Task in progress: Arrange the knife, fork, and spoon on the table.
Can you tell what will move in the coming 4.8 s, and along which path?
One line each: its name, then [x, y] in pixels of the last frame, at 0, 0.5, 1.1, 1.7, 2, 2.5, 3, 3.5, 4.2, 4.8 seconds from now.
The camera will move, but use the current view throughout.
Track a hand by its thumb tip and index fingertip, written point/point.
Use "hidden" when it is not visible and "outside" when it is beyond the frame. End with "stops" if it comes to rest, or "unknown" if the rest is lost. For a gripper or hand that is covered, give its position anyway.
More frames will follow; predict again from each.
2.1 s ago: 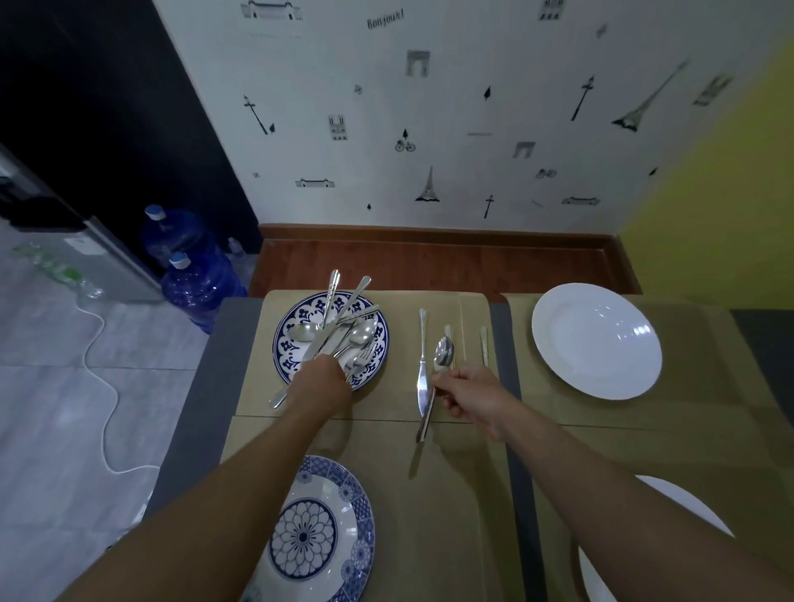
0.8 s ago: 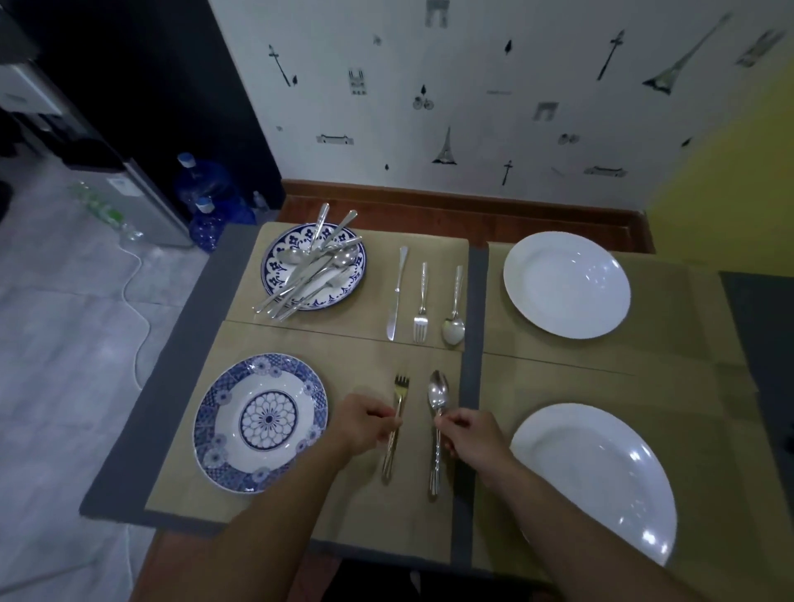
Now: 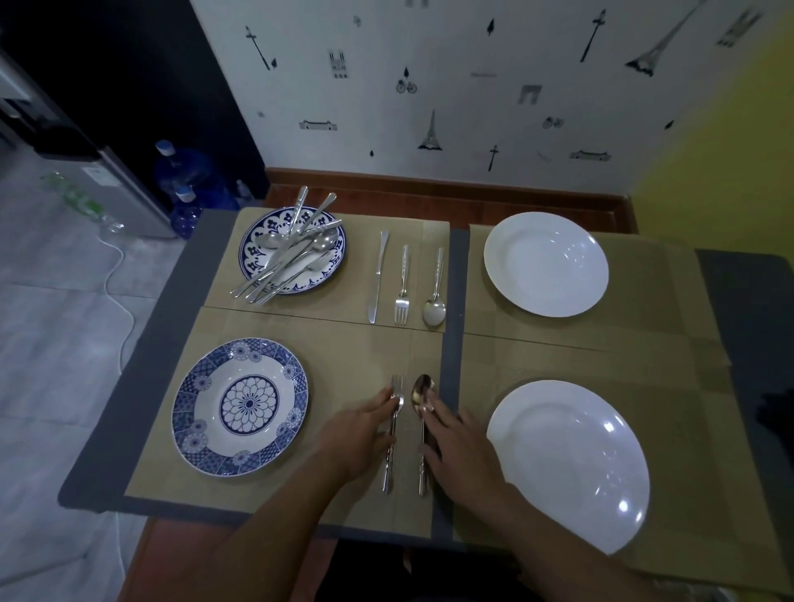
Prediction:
silver table knife: [287, 277] [287, 277] [287, 277] [287, 277] [287, 277] [287, 277] [287, 277] [286, 272] [284, 275] [317, 295]
left hand: [394, 433]/[400, 386] [391, 439]/[399, 396] [390, 443]/[396, 401] [391, 443]/[395, 399] [384, 422]/[390, 388] [304, 342]/[308, 324] [271, 277]/[272, 277] [279, 275]/[280, 276] [278, 270]/[279, 280] [315, 306]/[315, 311]
right hand: [418, 437]/[419, 394] [421, 445]/[422, 403] [420, 447]/[424, 400] [415, 448]/[420, 403] [415, 423]/[420, 384] [347, 369]/[355, 328] [311, 364]/[323, 321] [310, 369]/[329, 328] [310, 369]/[329, 329] [352, 343]/[365, 321]

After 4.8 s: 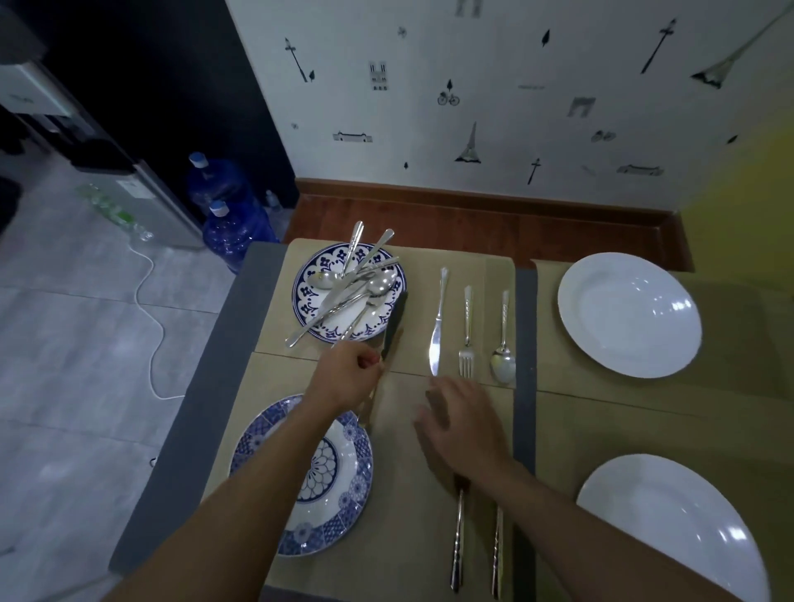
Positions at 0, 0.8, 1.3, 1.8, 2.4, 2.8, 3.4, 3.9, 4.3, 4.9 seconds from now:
silver table knife: [382, 351] [421, 483] [421, 490] [417, 515] [416, 517] [415, 517] [415, 516] [424, 506] stops
left hand: [380, 363]/[380, 369] [427, 497]/[413, 495] [430, 509]/[437, 419] [416, 563]/[420, 465] [426, 536]/[429, 453] [427, 535]/[429, 451] [426, 528]/[430, 446] [431, 486]/[430, 427] [375, 377]/[370, 355] [305, 310]/[307, 299]
right hand: [420, 405]/[431, 378] [480, 420]/[570, 385] [478, 422]/[569, 387] [477, 423]/[568, 387] [478, 422]/[566, 388] [477, 422]/[567, 387] [478, 427]/[565, 386] [483, 418]/[563, 372] [462, 364]/[477, 344] [365, 312]/[366, 309]

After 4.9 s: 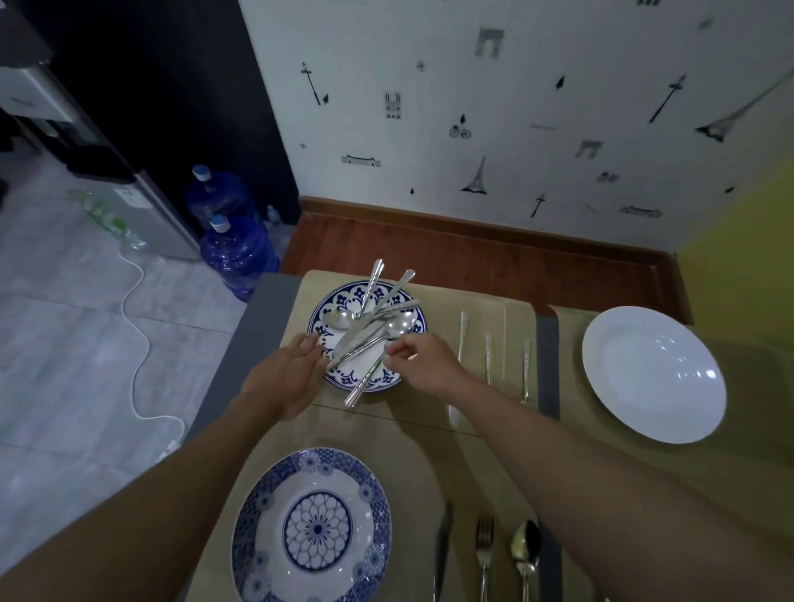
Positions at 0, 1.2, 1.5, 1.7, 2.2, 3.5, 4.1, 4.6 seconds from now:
silver fork: [368, 290] [368, 290] [368, 290] [368, 290] [368, 290] [344, 283] [463, 338] [627, 405]
silver spoon: [368, 314] [368, 314] [371, 312] [381, 309] [426, 304] [426, 326] [543, 373] [711, 443]
left hand: [325, 356]/[324, 341] [321, 360]/[324, 337] [322, 361]/[323, 338] [322, 361]/[324, 338] [326, 361]/[325, 340] [341, 287]/[342, 289] [463, 348]/[465, 348] [637, 415]/[632, 413]
right hand: [388, 361]/[387, 357] [389, 321]/[386, 331] [392, 310]/[390, 317] [407, 304]/[399, 308] [425, 302]/[429, 298] [424, 321]/[416, 317] [539, 367]/[528, 360] [706, 440]/[695, 430]

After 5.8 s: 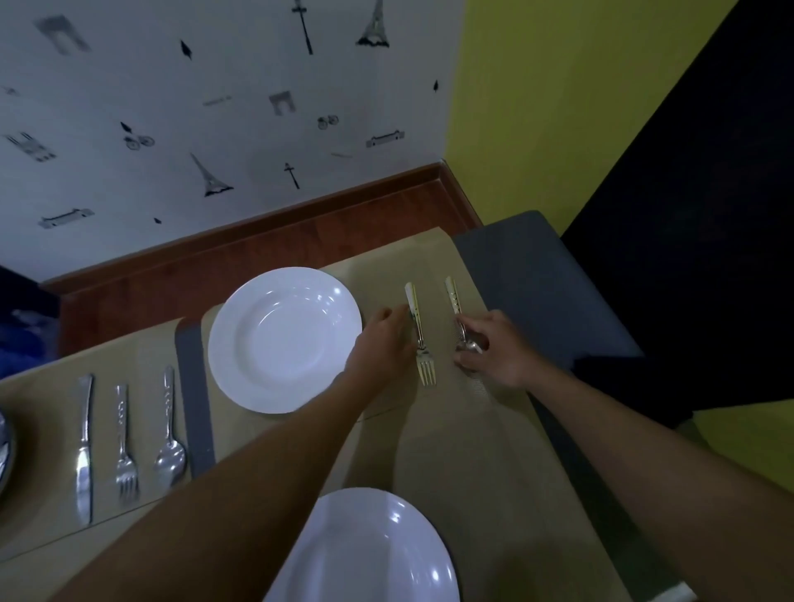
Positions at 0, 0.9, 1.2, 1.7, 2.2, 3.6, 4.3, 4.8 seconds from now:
silver fork: [419, 334] [434, 327] [436, 331] [437, 329] [437, 330] [433, 322] stops
left hand: [419, 340]/[409, 304] [440, 344]/[430, 297] [440, 348]/[431, 300] [444, 343]/[430, 297] [443, 345]/[429, 300] [191, 443]/[189, 401] outside outside
right hand: [455, 359]/[453, 322] [472, 342]/[456, 310] [476, 334]/[456, 295] [482, 334]/[458, 295] [485, 333]/[462, 294] [231, 407]/[246, 351] outside/[32, 543] outside/[6, 582]

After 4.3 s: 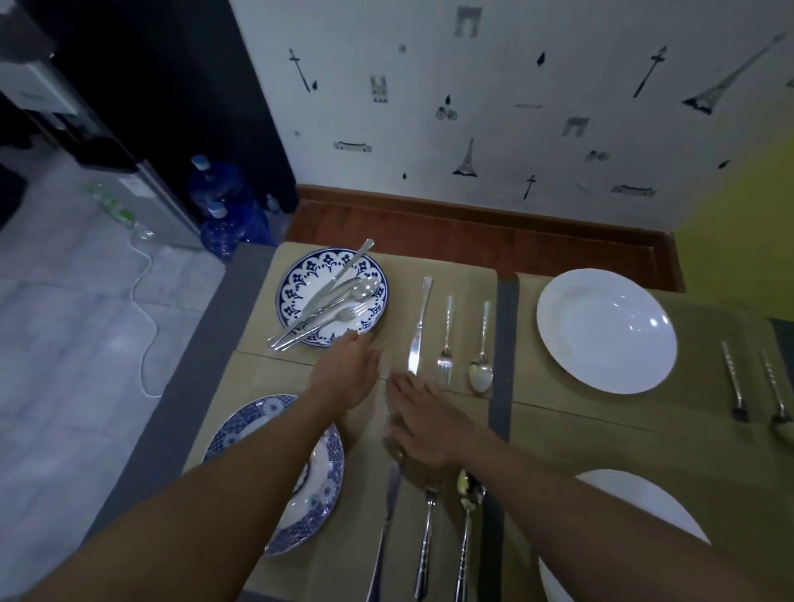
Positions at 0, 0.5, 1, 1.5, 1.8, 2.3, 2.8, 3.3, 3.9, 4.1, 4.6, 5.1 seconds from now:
silver table knife: [336, 277] [336, 277] [339, 278] [325, 272] [319, 256] [389, 297] [511, 344] [641, 380] [717, 394] [699, 384] [692, 379] [691, 373]
left hand: [374, 352]/[369, 343] [318, 307]/[318, 304] [322, 295]/[319, 289] [310, 285]/[312, 285] [311, 278]/[310, 277] [385, 328]/[384, 322] [507, 373]/[506, 368] [633, 407]/[631, 402] [710, 415]/[707, 411] [698, 402]/[688, 400] [695, 430]/[693, 361] [694, 423]/[691, 359]
right hand: [387, 421]/[388, 374] [350, 439]/[354, 388] [351, 442]/[354, 388] [349, 442]/[354, 388] [352, 439]/[355, 385] [436, 420]/[442, 420] [591, 427]/[642, 408] [712, 472]/[771, 461] [730, 484]/[791, 474] stops

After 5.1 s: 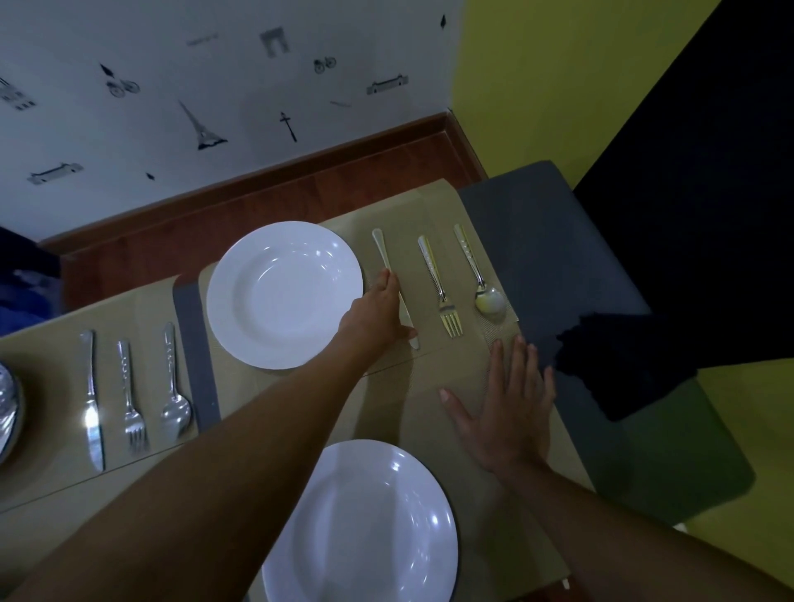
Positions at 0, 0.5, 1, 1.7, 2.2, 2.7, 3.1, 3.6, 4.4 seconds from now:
left hand: [415, 338]/[397, 273] [416, 339]/[397, 276] [398, 354]/[396, 307] [275, 413]/[273, 365] [88, 457]/[90, 412] outside outside outside outside
right hand: [447, 388]/[502, 345] [447, 389]/[502, 344] [446, 388]/[502, 343] [304, 396]/[333, 331] [142, 430]/[175, 357] [26, 452]/[52, 407] outside outside/[1, 428] outside

